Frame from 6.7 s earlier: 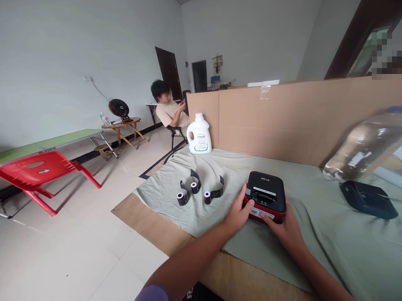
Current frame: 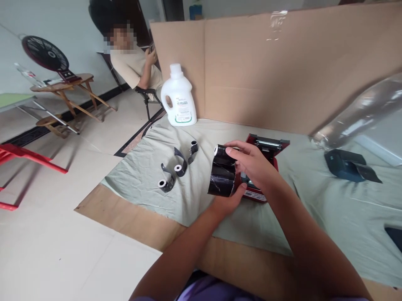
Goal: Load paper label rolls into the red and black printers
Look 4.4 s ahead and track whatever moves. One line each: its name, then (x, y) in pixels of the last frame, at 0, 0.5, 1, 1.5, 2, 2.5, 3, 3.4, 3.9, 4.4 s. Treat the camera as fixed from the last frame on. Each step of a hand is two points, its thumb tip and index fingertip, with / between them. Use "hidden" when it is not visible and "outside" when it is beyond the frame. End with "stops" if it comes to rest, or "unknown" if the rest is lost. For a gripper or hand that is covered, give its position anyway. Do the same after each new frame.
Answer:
red and black label printer: (261, 167) (268, 168) (267, 169) (267, 169) (267, 169) (266, 170) (265, 172) (258, 175) stops
black label roll: (224, 157) (248, 177) (253, 180) (260, 173) (262, 173) (266, 171) hidden hidden hidden hidden
left hand: (244, 184)/(241, 172) (247, 170)/(247, 156) (251, 183)/(254, 182) (260, 189)/(263, 187) (256, 187)/(266, 186) (261, 195)/(275, 194) (262, 203)/(277, 203) (260, 207)/(265, 195) (247, 167)/(243, 161) (247, 171)/(243, 162)
right hand: (226, 149)/(223, 151) (252, 164)/(245, 163) (265, 182)/(260, 181) (269, 168)/(261, 170) (267, 166)/(263, 171) (290, 142)/(281, 150) (288, 163)/(281, 159) (278, 175)/(280, 159) (283, 173)/(278, 161) (279, 173)/(280, 160)

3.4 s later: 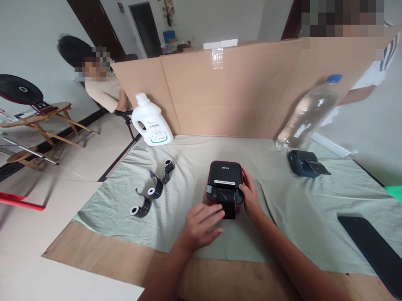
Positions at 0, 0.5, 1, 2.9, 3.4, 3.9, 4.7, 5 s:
red and black label printer: (225, 186) (226, 184) (227, 187) (161, 142) (159, 149) stops
small black label printer: (303, 164) (303, 164) (303, 164) (303, 164) (303, 164) (303, 164) (275, 160) (225, 170)
left hand: (219, 220)/(223, 208) (210, 181)/(211, 174) (211, 184)/(210, 176) unknown
right hand: (239, 184)/(241, 168) (243, 182)/(240, 170) (241, 182)/(243, 168) (155, 153)/(160, 134) (159, 158)/(165, 145) (277, 177)/(278, 173) (265, 162)/(287, 146) (218, 173)/(231, 153)

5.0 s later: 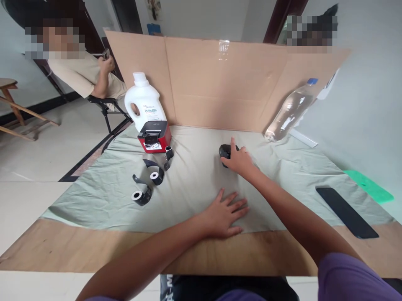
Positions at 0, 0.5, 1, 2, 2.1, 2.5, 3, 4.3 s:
small black label printer: (228, 155) (220, 161) (224, 162) stops
left hand: (245, 231)/(249, 209) (243, 232)/(250, 211) (217, 163)/(220, 168) (214, 159)/(215, 163) stops
right hand: (223, 157)/(235, 138) (211, 165)/(225, 146) (233, 145)/(233, 139) (235, 148)/(234, 141) stops

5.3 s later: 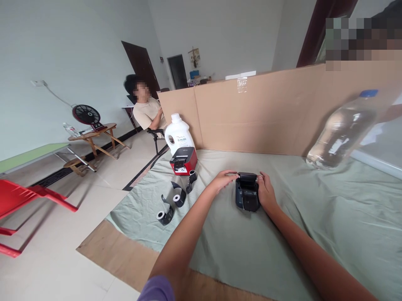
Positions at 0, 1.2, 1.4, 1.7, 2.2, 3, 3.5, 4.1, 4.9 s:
black label roll: hidden (233, 177) (168, 188) (135, 211) (146, 217) (145, 222) (144, 226) stops
black label roll: (163, 217) (163, 217) (163, 217) (163, 217) (163, 217) (166, 212) (172, 205) (227, 191) (231, 197)
left hand: (239, 175)/(238, 174) (231, 177)/(228, 175) (176, 186)/(170, 188) (142, 205)/(134, 216) (153, 217)/(142, 226) (174, 209)/(163, 198) (177, 209)/(175, 197) (239, 196)/(227, 178) (233, 193)/(231, 193)
right hand: (260, 175)/(259, 171) (266, 176)/(262, 172) (264, 176)/(261, 172) (264, 176)/(260, 173) (262, 175)/(260, 173) (262, 176)/(260, 173) (262, 177)/(260, 173) (236, 191)/(233, 189) (235, 192)/(235, 193)

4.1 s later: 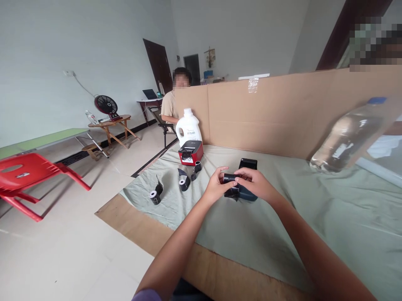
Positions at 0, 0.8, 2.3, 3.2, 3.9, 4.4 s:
black label roll: (229, 178) (232, 184) (235, 181) (244, 179) (243, 180) (247, 182)
left hand: (239, 183)/(229, 169) (233, 180)/(232, 181) (241, 189)/(229, 175) (246, 191)/(234, 178) (246, 193)/(236, 178) (246, 199)/(249, 194)
right hand: (236, 178)/(234, 177) (236, 180)/(236, 182) (241, 177)/(238, 175) (251, 176)/(247, 171) (249, 177)/(248, 174) (253, 166)/(253, 163)

